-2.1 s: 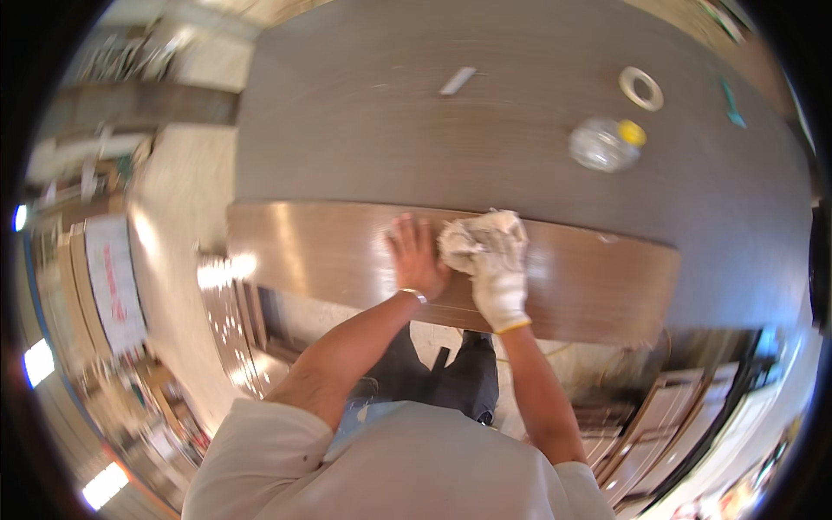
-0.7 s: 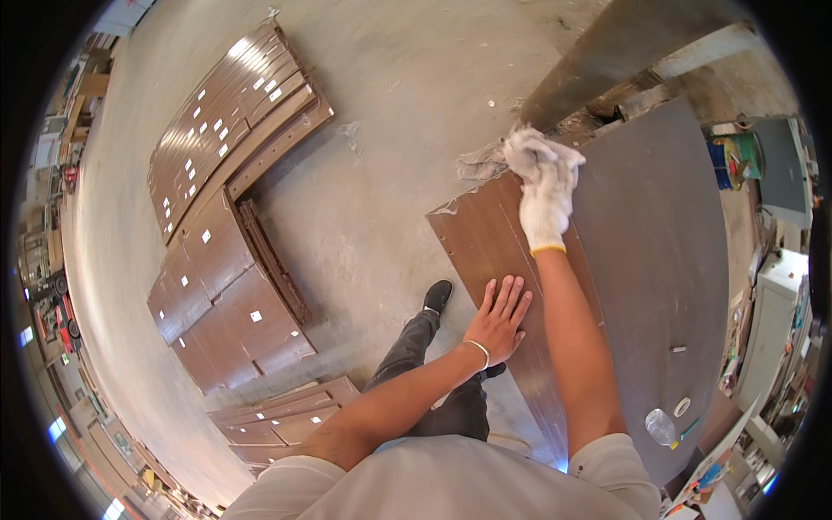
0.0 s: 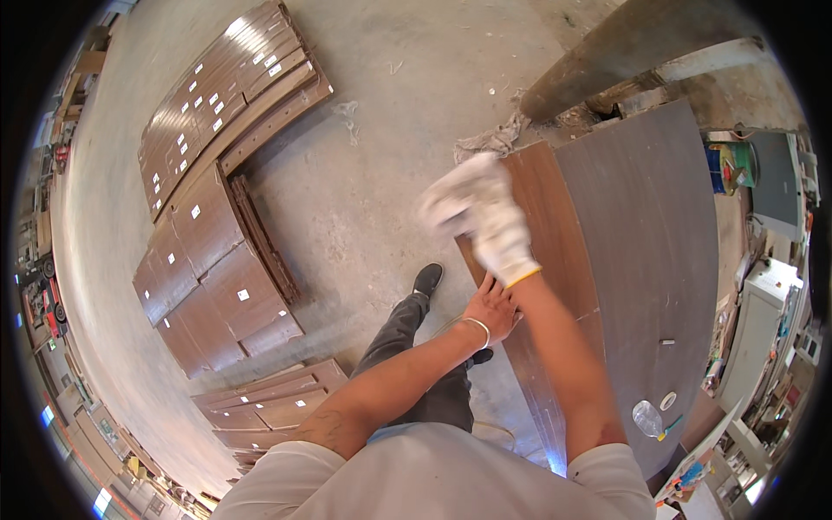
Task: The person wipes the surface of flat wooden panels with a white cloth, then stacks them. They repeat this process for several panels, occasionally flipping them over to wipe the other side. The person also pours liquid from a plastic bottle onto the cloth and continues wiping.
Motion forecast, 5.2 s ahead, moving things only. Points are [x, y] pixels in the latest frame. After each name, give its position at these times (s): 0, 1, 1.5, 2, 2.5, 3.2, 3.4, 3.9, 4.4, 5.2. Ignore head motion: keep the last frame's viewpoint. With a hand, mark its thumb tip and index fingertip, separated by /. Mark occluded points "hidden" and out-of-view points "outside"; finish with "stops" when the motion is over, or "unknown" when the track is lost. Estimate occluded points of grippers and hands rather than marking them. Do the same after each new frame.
white cloth: [458, 194] [449, 203] [550, 420] [498, 147] [571, 460] [560, 466] [529, 402] [556, 495] [542, 407] [553, 443]
left hand: [518, 317]/[519, 284] [448, 176]/[456, 154] [452, 167]/[445, 137] [410, 116]/[411, 124] [461, 148]/[466, 111] [583, 371]/[605, 359] [585, 368]/[606, 355] [587, 369]/[607, 354] [586, 372]/[607, 358] [575, 385]/[598, 371]
right hand: [477, 209]/[473, 187] [429, 250]/[424, 222] [536, 424]/[549, 418] [497, 179]/[502, 161] [557, 443]/[568, 447] [550, 458]/[555, 461] [524, 419]/[540, 417] [550, 487]/[550, 489] [539, 428]/[550, 424] [540, 451]/[549, 448]

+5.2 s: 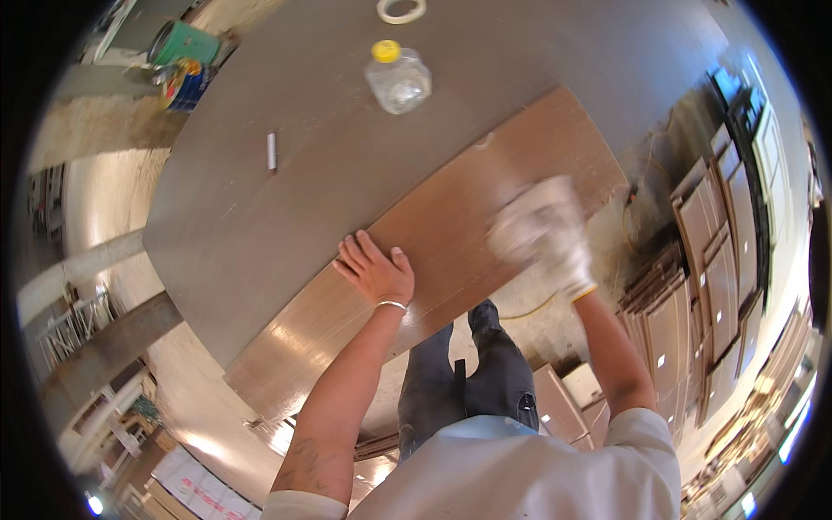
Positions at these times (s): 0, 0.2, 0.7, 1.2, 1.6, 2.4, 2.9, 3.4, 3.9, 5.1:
white cloth: [528, 222] [629, 181] [352, 39] [378, 61] [379, 62] [379, 62] [379, 62] [379, 62] [379, 62] hidden
wide brown wooden panel: [435, 247] [435, 247] [435, 247] [435, 247] [435, 247] [435, 247] [358, 293] [319, 276] [266, 297] [426, 471]
left hand: [394, 248]/[359, 231] [405, 246]/[367, 229] [404, 356]/[387, 326] [409, 368]/[379, 346] [398, 377]/[363, 362] [388, 395]/[359, 380] [312, 381]/[293, 365] [324, 325]/[332, 320] [300, 300]/[300, 296] [443, 476]/[434, 460]
right hand: [546, 238]/[543, 222] [631, 195]/[642, 181] [412, 58]/[385, 30] [413, 54]/[385, 29] [499, 59]/[493, 17] [525, 238]/[513, 247] [537, 243]/[527, 247] [515, 255]/[515, 283] [398, 315]/[384, 287] [373, 485]/[357, 482]

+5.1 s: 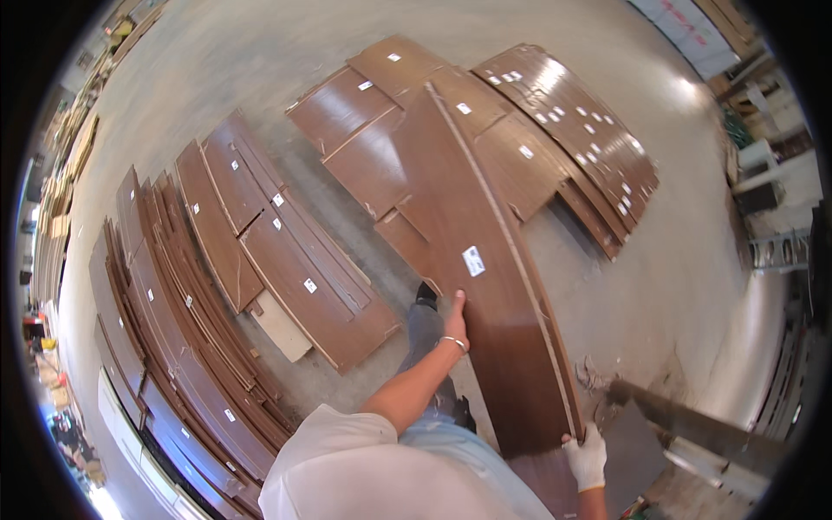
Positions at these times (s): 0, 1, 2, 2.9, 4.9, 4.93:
wide brown wooden panel: [478, 260] [386, 193] [403, 202] [397, 206] [397, 199] [397, 199]
left hand: [459, 290]/[469, 296] [348, 178]/[342, 193] [392, 236]/[390, 247] [394, 238]/[384, 252] [374, 307]/[348, 315] [369, 301]/[341, 310]
right hand: [566, 436]/[582, 428] [486, 238]/[497, 246] [466, 277]/[475, 288] [516, 278]/[523, 283] [470, 323]/[467, 328] [465, 332]/[461, 336]

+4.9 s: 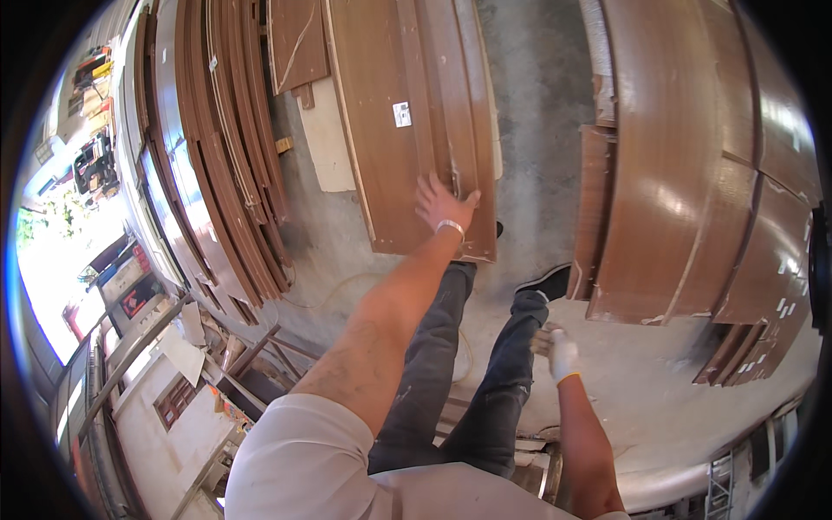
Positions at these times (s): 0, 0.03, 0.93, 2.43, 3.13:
narrow brown wooden strip: [426, 104] [426, 104] [447, 126] [422, 133] [426, 123]
narrow brown wooden strip: [458, 99] [458, 99] [484, 111] [503, 113] [504, 113]
left hand: [480, 201]/[436, 183] [479, 189]/[431, 170] [484, 252]/[450, 227] [451, 224]/[448, 224] [454, 218]/[449, 220]
right hand: [562, 324]/[553, 322] [548, 327]/[540, 324] [472, 217]/[473, 200] [479, 206]/[505, 195] [488, 205]/[512, 193]

